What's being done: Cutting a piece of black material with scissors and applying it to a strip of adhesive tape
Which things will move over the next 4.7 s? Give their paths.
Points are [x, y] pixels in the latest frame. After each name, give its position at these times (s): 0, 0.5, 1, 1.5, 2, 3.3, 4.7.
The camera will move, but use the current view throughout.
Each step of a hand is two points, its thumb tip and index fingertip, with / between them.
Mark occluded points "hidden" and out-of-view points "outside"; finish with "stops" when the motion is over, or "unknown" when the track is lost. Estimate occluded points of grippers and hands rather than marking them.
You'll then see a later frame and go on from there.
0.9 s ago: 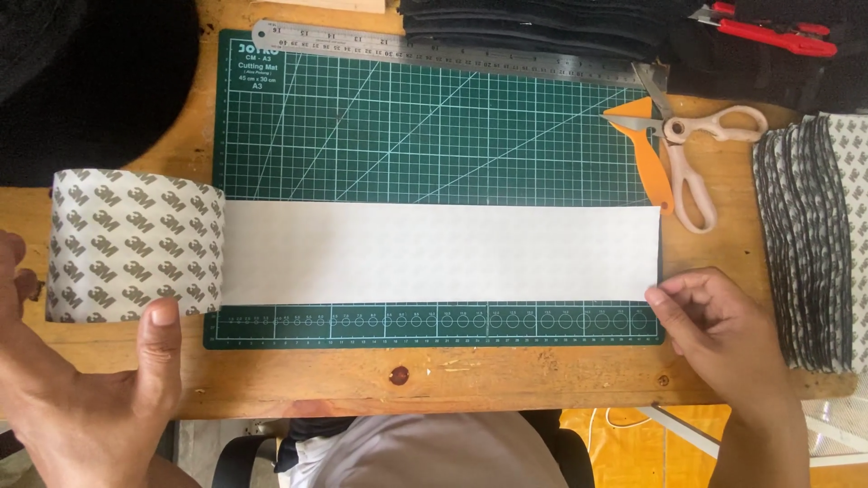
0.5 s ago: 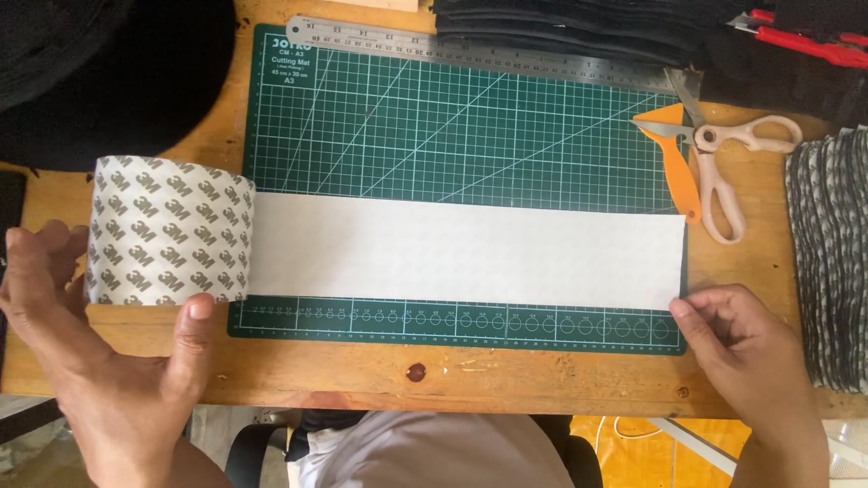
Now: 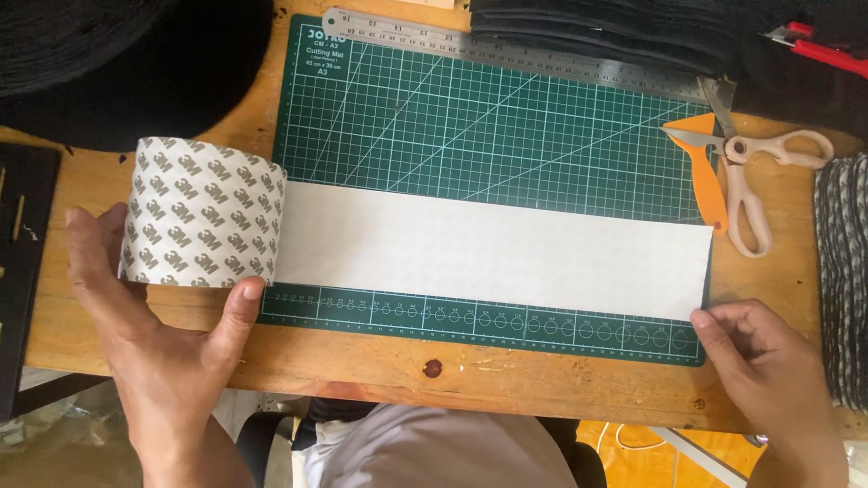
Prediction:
left hand: [256, 284]/[73, 217] [258, 280]/[85, 210] [258, 279]/[96, 207] [258, 279]/[106, 210] [259, 281]/[110, 212] [255, 282]/[103, 214] [490, 294]/[473, 230]
right hand: [697, 322]/[698, 323] [694, 324]/[698, 330] [695, 326]/[695, 331] [702, 326]/[699, 331] [707, 325]/[703, 331] [724, 313]/[715, 331] outside

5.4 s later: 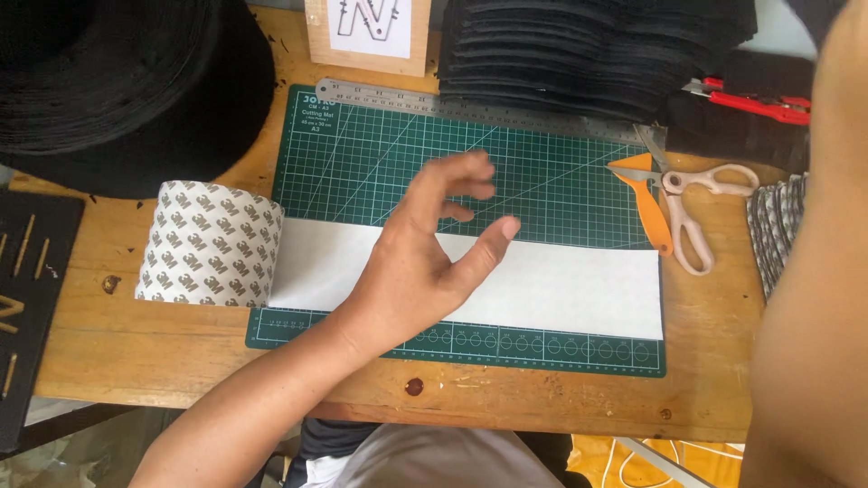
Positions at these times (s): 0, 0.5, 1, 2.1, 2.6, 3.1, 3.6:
black rectangular fabric strip: hidden [614, 220] [565, 205] [588, 145] [591, 148] [563, 164] [559, 172]
left hand: [510, 230]/[481, 159] [465, 172]/[464, 147] [453, 179]/[455, 156] [444, 191]/[423, 103] [440, 189]/[388, 87] [430, 169]/[422, 156] [430, 164]/[420, 156]

